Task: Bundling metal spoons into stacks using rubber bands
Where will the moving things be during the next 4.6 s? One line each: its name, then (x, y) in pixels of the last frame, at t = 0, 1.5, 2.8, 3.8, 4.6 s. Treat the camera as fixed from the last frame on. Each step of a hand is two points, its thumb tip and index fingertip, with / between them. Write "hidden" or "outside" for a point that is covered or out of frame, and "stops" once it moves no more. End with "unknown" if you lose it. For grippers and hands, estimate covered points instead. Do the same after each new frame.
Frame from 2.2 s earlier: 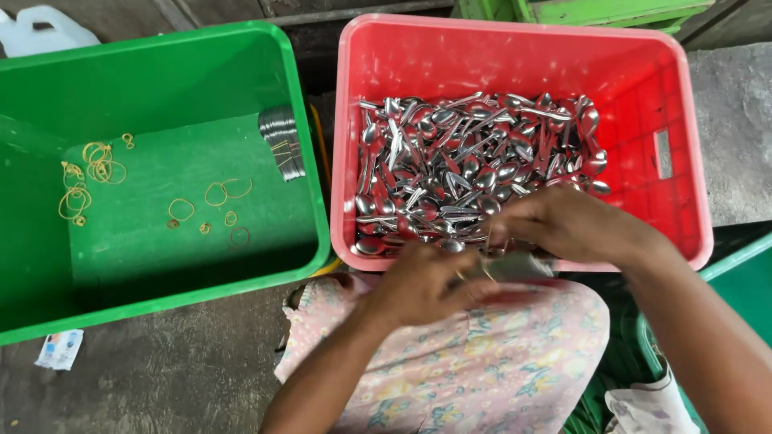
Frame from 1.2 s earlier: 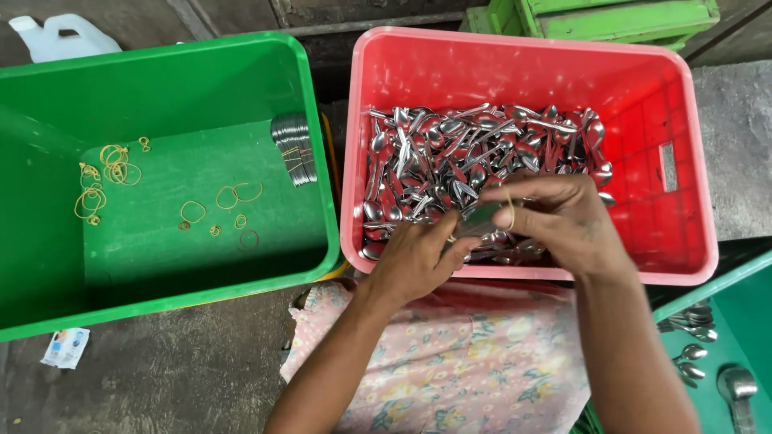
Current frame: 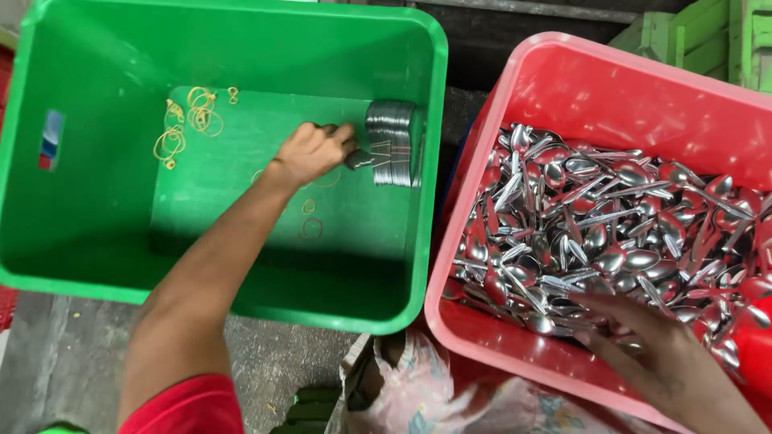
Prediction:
banded bundle of metal spoons: (358, 157) (374, 131) stops
loose stack of metal spoons: hidden hidden hidden (730, 288) outside
left hand: (347, 151)/(344, 146) (281, 193)/(271, 180) (655, 261)/(607, 253) (704, 319)/(704, 320) (662, 233)/(639, 236)
right hand: (587, 345)/(578, 306) (559, 322)/(557, 301) (660, 258)/(636, 229) (731, 274)/(757, 254) outside

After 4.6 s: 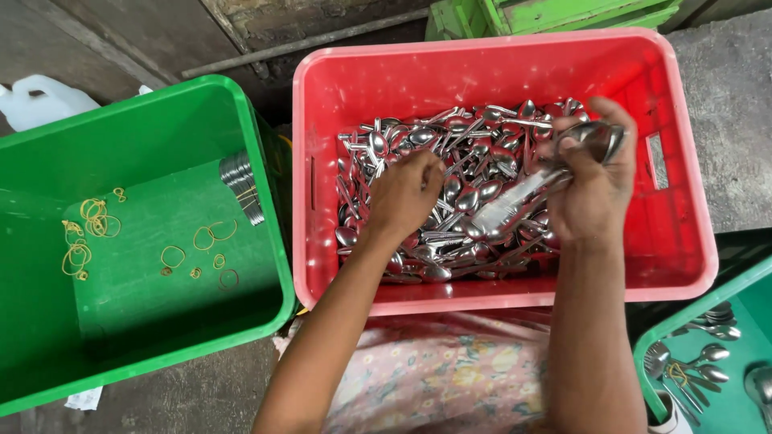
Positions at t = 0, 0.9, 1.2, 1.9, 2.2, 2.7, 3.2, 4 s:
loose stack of metal spoons: (549, 175) (587, 155) (627, 175) (595, 154) (623, 184) (599, 172) (600, 184) (561, 187)
left hand: (442, 170)/(440, 179) (555, 166)/(553, 155) (487, 161)/(492, 155) (558, 141)/(560, 142) (492, 187)/(496, 171) (520, 147)/(523, 141) (434, 214)/(433, 187) (446, 163)/(437, 152)
right hand: (565, 138)/(593, 105) (563, 145)/(566, 119) (661, 151)/(675, 125) (558, 164)/(575, 137) (630, 158)/(664, 119) (545, 176)/(574, 149) (601, 158)/(620, 140) (557, 156)/(563, 133)

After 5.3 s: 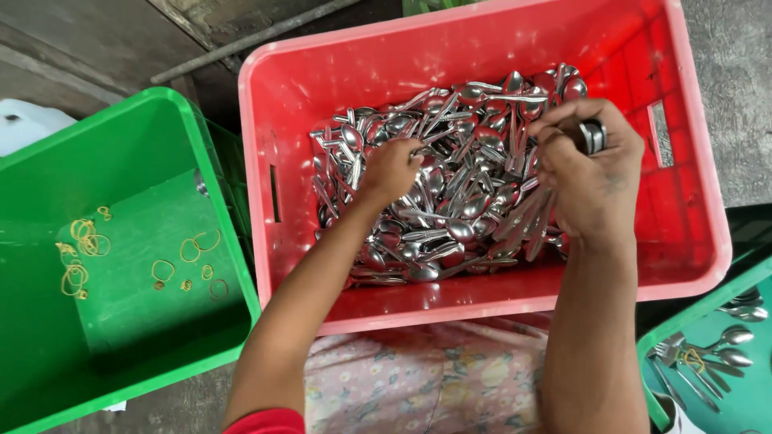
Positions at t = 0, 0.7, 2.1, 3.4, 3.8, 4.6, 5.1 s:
loose stack of metal spoons: (555, 175) (515, 168) (537, 167) (434, 208) (461, 207) (491, 207) (537, 194)
metal spoon: hidden hidden hidden (416, 246) (415, 265) hidden hidden
left hand: (418, 159)/(421, 146) (429, 127)/(442, 140) (442, 152)/(445, 133) (404, 203)/(389, 193) (389, 213)/(373, 201) (454, 109)/(451, 103) (394, 187)/(397, 192)
right hand: (543, 138)/(551, 118) (492, 152)/(492, 127) (487, 164)/(514, 151) (406, 221)/(415, 184) (444, 197)/(425, 160) (518, 169)/(518, 138) (537, 131)/(561, 105)

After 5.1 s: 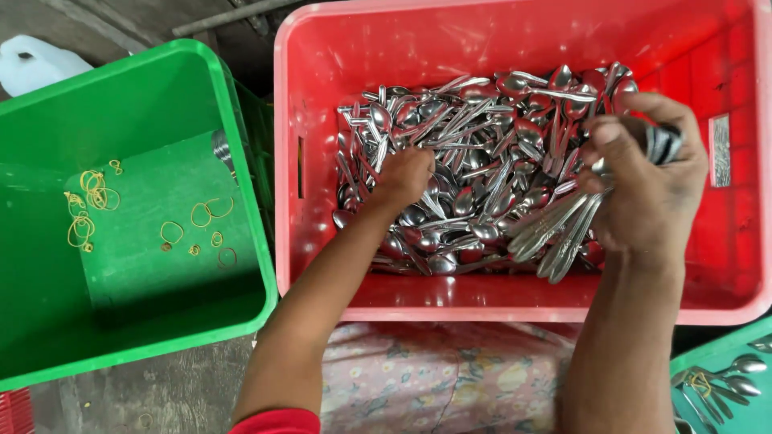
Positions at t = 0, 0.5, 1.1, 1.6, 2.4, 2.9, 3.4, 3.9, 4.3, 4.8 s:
loose stack of metal spoons: (594, 193) (525, 191) (595, 184) (564, 173) (552, 227) (556, 212) (562, 199) (554, 198) (578, 188) (586, 186)
left hand: (425, 172)/(427, 177) (496, 159)/(499, 148) (423, 158)/(407, 141) (402, 149)/(383, 147) (575, 196)/(549, 143) (485, 70)/(496, 68) (382, 112)/(381, 114) (536, 94)/(541, 90) (424, 140)/(423, 116) (451, 155)/(446, 159)
right hand: (605, 125)/(635, 98) (491, 191)/(510, 154) (648, 133)/(683, 111) (515, 169)/(548, 149) (566, 183)/(578, 169) (578, 187)/(592, 137) (581, 165)/(608, 148) (564, 174)/(601, 129) (609, 148)/(634, 137) (607, 132)/(633, 127)

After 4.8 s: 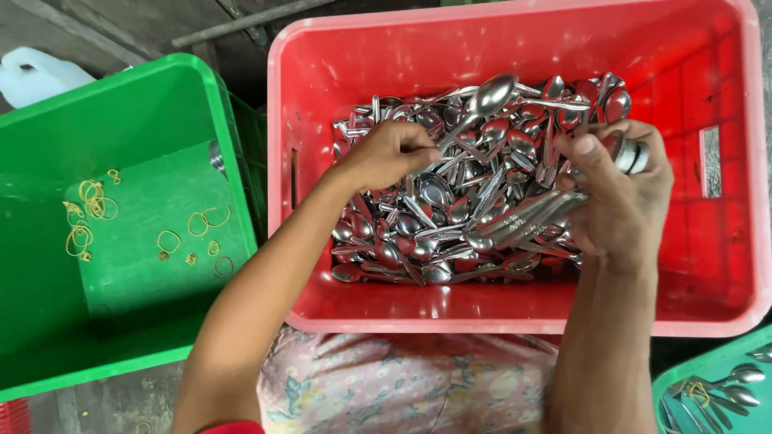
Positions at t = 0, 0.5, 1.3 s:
loose stack of metal spoons: (567, 193) (634, 182) (580, 193)
left hand: (438, 161)/(433, 165) (475, 140)/(466, 130) (536, 161)/(531, 175)
right hand: (586, 140)/(611, 135) (696, 141)/(736, 118) (591, 163)/(637, 139)

